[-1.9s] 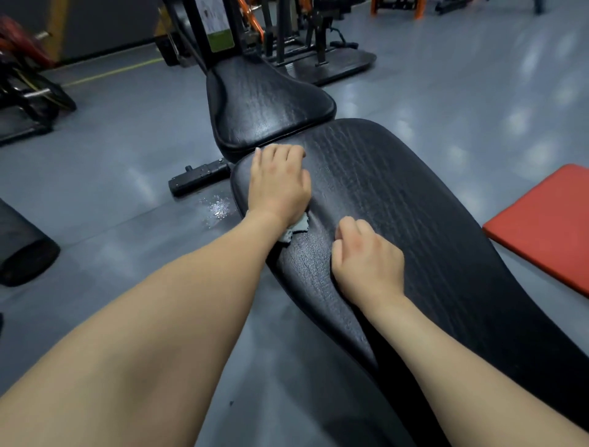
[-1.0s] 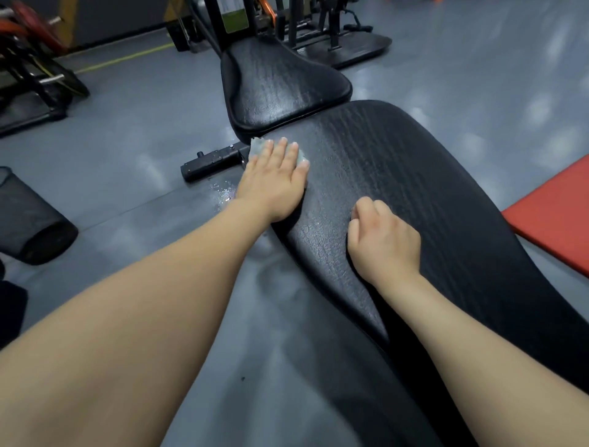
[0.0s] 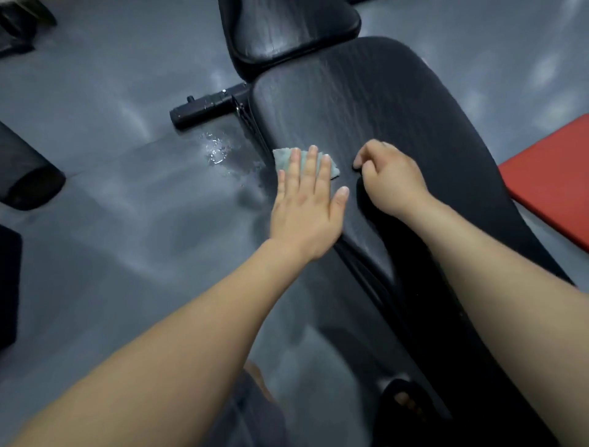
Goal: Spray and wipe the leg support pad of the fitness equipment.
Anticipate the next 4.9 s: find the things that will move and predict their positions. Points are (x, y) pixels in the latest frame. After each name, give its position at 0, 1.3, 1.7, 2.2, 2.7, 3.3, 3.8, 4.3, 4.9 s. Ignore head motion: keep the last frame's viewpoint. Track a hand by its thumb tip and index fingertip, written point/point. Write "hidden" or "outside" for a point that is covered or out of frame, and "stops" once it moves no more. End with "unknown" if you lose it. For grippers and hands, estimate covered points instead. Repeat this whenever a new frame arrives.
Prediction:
pale green cloth: (306, 164) (410, 307) (437, 221) (448, 218) (362, 160) (423, 209) (461, 241) (482, 186) (518, 213)
left hand: (342, 190)/(321, 159) (351, 236)/(354, 213) (353, 236)/(354, 213) (355, 238)/(354, 221) (350, 240)/(353, 223) (392, 210)/(374, 208) (445, 239)/(446, 234) (451, 163)/(474, 162) (479, 209)/(450, 206)
right hand: (371, 165)/(358, 168) (412, 309)/(426, 316) (444, 221)/(454, 223) (457, 218)/(465, 219) (365, 165)/(359, 164) (439, 206)/(436, 195) (490, 205)/(483, 216) outside/(586, 211) (559, 181)/(535, 186)

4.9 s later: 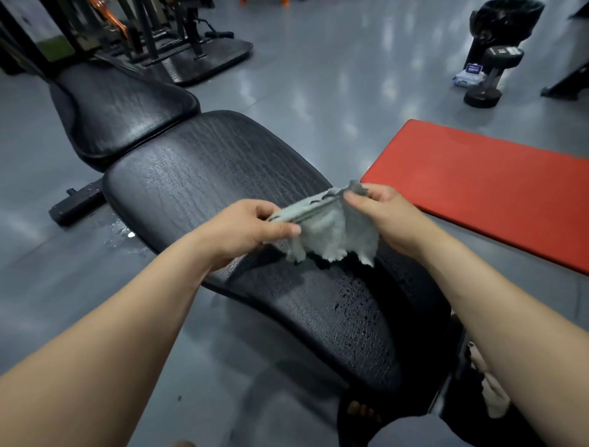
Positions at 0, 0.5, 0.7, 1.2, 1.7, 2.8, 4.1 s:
pale green cloth: (328, 226) (322, 248) (324, 260) (318, 245) (360, 290) (409, 279) (394, 359)
left hand: (299, 233)/(284, 235) (295, 260)/(292, 265) (295, 252)/(296, 256) (274, 247)/(281, 242) (303, 270)/(303, 262) (307, 272)/(300, 264) (310, 267)/(298, 260)
right hand: (342, 195)/(332, 203) (356, 252)/(361, 260) (357, 234)/(360, 243) (302, 249)/(325, 221) (353, 292)/(368, 255) (420, 275)/(428, 273) (379, 386)/(407, 343)

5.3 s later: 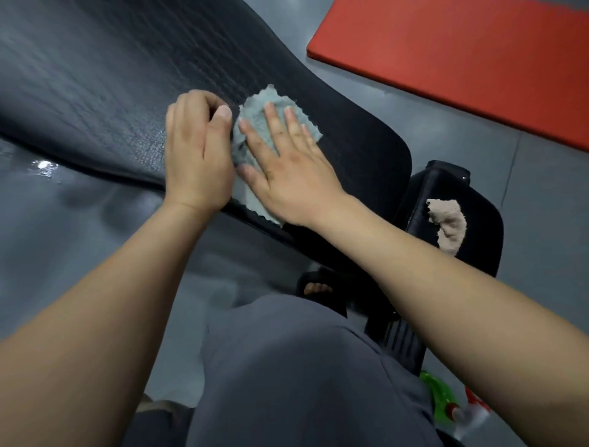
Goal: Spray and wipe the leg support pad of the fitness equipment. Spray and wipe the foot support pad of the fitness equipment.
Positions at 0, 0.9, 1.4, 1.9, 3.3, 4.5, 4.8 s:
pale green cloth: (269, 147) (324, 204) (340, 159) (337, 152) stops
beige cloth: (449, 224) (449, 224) (460, 234) (469, 243) (452, 216) (460, 200) (460, 204)
green spray bottle: (444, 398) (444, 398) (444, 398) (444, 398) (459, 350) (569, 365) (560, 400)
left hand: (216, 111)/(222, 120) (249, 128)/(238, 128) (256, 136)/(238, 127) (454, 240)/(465, 227) (442, 217)/(446, 206) (447, 205)/(446, 192) (449, 208)/(447, 194)
right hand: (243, 165)/(245, 120) (318, 213)/(324, 164) (371, 154)/(366, 139) (518, 321)/(518, 322) (467, 362)/(476, 345) (561, 301)/(533, 275) (538, 332)/(516, 329)

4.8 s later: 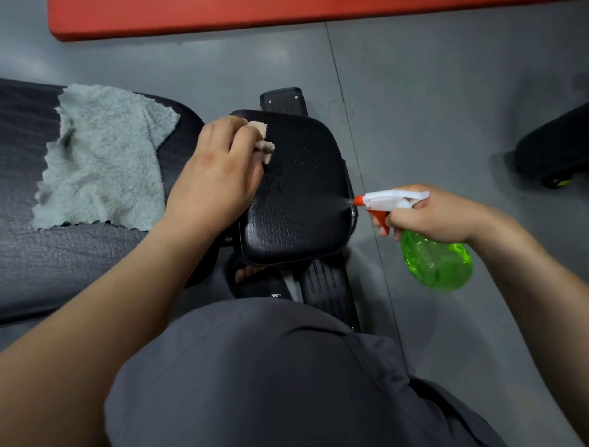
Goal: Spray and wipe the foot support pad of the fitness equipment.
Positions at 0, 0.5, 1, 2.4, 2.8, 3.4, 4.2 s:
pale green cloth: (106, 157) (106, 157) (106, 157) (106, 157) (115, 178) (3, 162) (115, 148)
beige cloth: (261, 143) (268, 149) (272, 149) (228, 120) outside outside outside
green spray bottle: (434, 255) (380, 241) stops
left hand: (256, 152)/(250, 137) (268, 162)/(259, 143) (266, 166)/(249, 146) (210, 112)/(210, 121) outside outside outside
right hand: (387, 219)/(374, 226) (389, 229)/(395, 236) (354, 162)/(352, 155) (239, 82)/(263, 125) (72, 140)/(88, 103) outside (65, 173)/(49, 103)

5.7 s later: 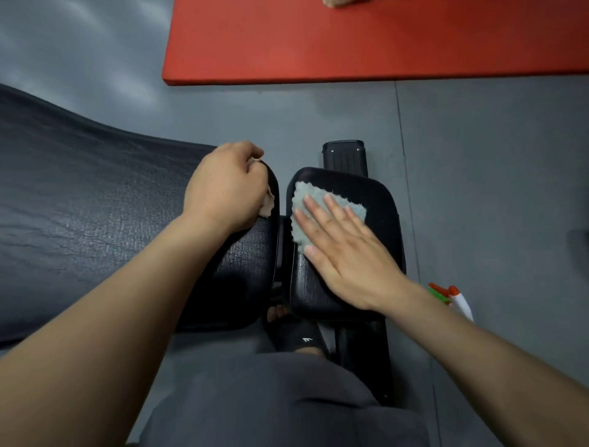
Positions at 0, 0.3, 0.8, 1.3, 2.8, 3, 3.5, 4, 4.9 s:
pale green cloth: (322, 212) (301, 179) (366, 225) (367, 208) (310, 184) (307, 264) (328, 183) (351, 262) (333, 238)
beige cloth: (266, 196) (275, 197) (267, 191) (267, 187) (256, 179) (257, 181) (261, 184) (266, 186) (267, 187)
left hand: (251, 159)/(261, 148) (256, 157)/(280, 159) (246, 165)/(265, 158) (245, 151)/(259, 153) (232, 154)/(242, 154) (234, 154)/(244, 159) (239, 156)/(252, 161) (247, 156)/(258, 161) (247, 159)/(259, 166)
right hand: (310, 244)/(303, 206) (308, 175)/(298, 156) (350, 251)/(350, 214) (364, 228)/(359, 196) (295, 208)/(294, 191) (293, 300)/(291, 255) (332, 186)/(335, 158) (349, 292)/(343, 251) (332, 272)/(317, 234)

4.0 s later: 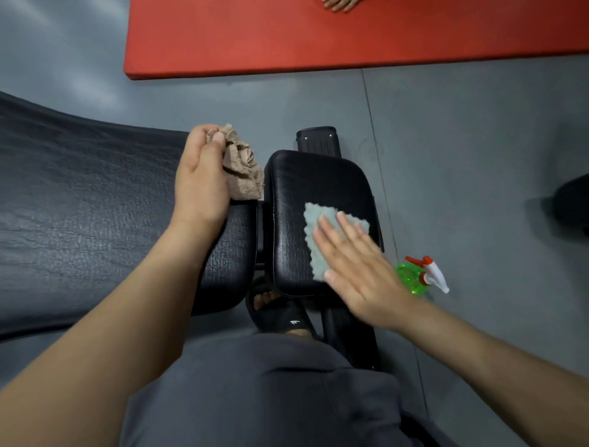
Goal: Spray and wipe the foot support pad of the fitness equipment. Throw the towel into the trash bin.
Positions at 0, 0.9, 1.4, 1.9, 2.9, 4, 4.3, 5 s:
pale green cloth: (329, 235) (311, 213) (362, 223) (304, 185) (340, 229) hidden hidden hidden
beige cloth: (240, 166) (242, 167) (243, 169) (225, 162) (203, 267) hidden hidden hidden
left hand: (219, 137)/(231, 141) (220, 140)/(232, 146) (222, 139)/(234, 146) (197, 139)/(207, 139) (167, 246)/(185, 245) unknown
right hand: (330, 266)/(322, 227) (312, 248)/(295, 213) (356, 231)/(354, 200) (291, 164)/(288, 138) (324, 236)/(344, 215) unknown

